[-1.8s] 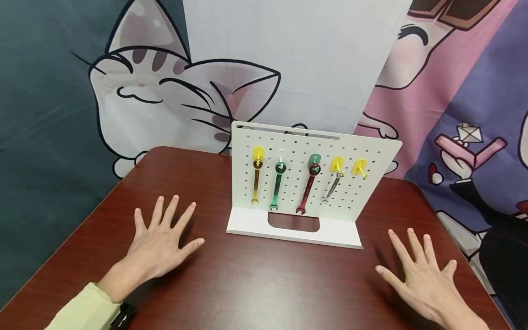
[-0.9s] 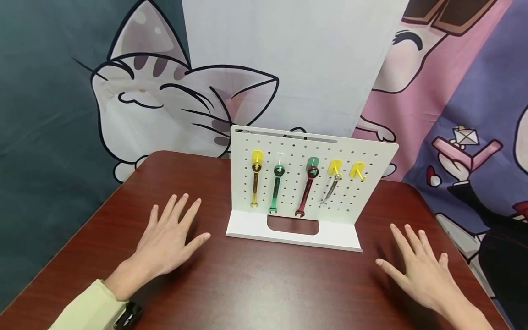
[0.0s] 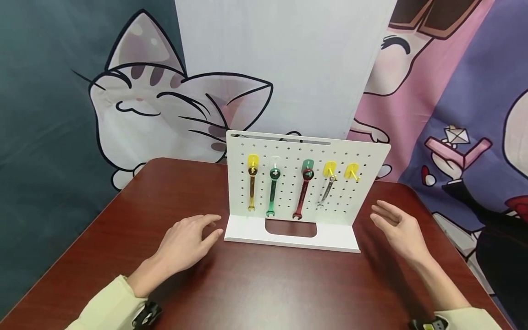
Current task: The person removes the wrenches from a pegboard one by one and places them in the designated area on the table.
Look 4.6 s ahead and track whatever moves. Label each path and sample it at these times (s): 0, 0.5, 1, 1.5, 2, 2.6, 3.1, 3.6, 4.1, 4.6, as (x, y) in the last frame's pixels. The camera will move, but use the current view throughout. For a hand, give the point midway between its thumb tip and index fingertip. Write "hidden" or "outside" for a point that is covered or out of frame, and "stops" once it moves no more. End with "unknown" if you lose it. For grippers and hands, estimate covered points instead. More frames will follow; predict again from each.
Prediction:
gold combination wrench: (252, 189) (252, 189) (252, 189) (252, 189) (252, 191) (248, 198) (244, 202) (243, 202) (242, 201) (233, 198)
left hand: (219, 226) (231, 214) (237, 200) (248, 192) (253, 194) (250, 200) (246, 202) (246, 202) (244, 199) (236, 192)
right hand: (374, 210) (363, 202) stops

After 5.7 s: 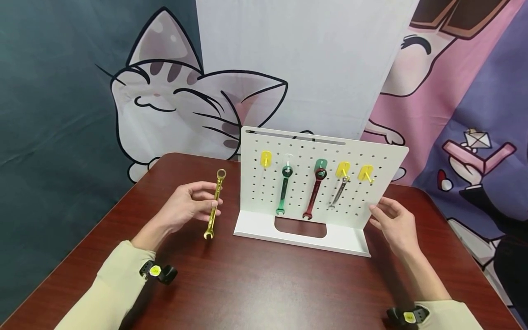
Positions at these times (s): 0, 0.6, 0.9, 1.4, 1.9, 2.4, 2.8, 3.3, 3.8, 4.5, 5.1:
gold combination wrench: (215, 204) (206, 208) (201, 211) (195, 213) (190, 215) (183, 217) (178, 218) (175, 217) (168, 218) (160, 218) (152, 219)
left hand: (217, 197) (207, 201) (202, 204) (197, 206) (192, 207) (185, 209) (181, 210) (177, 210) (171, 211) (162, 211) (154, 212)

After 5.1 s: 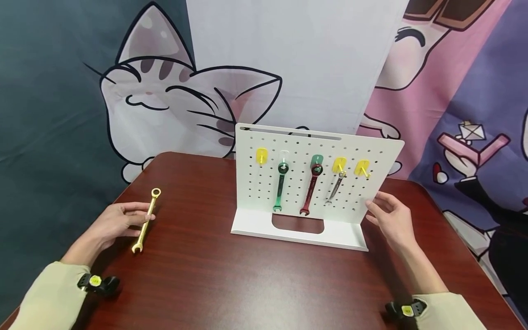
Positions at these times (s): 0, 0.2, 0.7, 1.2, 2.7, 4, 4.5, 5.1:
gold combination wrench: (147, 220) (144, 220) (138, 221) (133, 221) (127, 226) stops
left hand: (149, 213) (146, 214) (139, 214) (133, 214) (129, 219) (129, 222) stops

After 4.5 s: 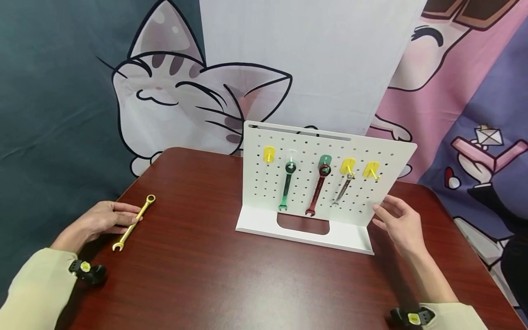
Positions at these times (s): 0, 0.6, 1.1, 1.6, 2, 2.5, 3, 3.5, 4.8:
left hand: (135, 216) (134, 216) (133, 217) (132, 218) (131, 218) (129, 218) (134, 207) (153, 197) (176, 192)

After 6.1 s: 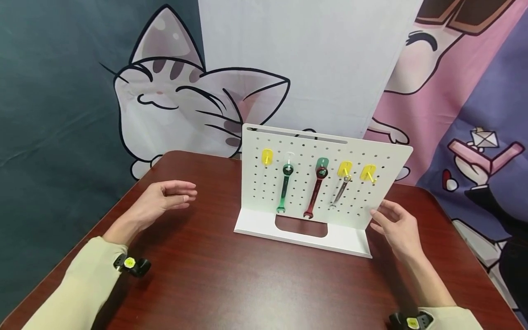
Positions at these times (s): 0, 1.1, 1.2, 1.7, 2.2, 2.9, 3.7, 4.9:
left hand: (190, 194) (199, 192) (200, 192) (206, 194) (212, 193) (223, 193) (234, 194) (246, 198)

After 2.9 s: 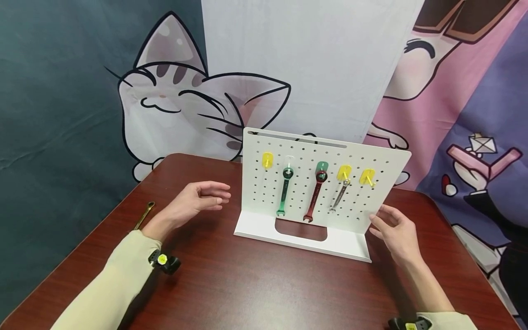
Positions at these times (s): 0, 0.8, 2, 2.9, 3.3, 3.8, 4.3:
left hand: (224, 196) (235, 196) (247, 200) (258, 201) (261, 200) (267, 199) (272, 197)

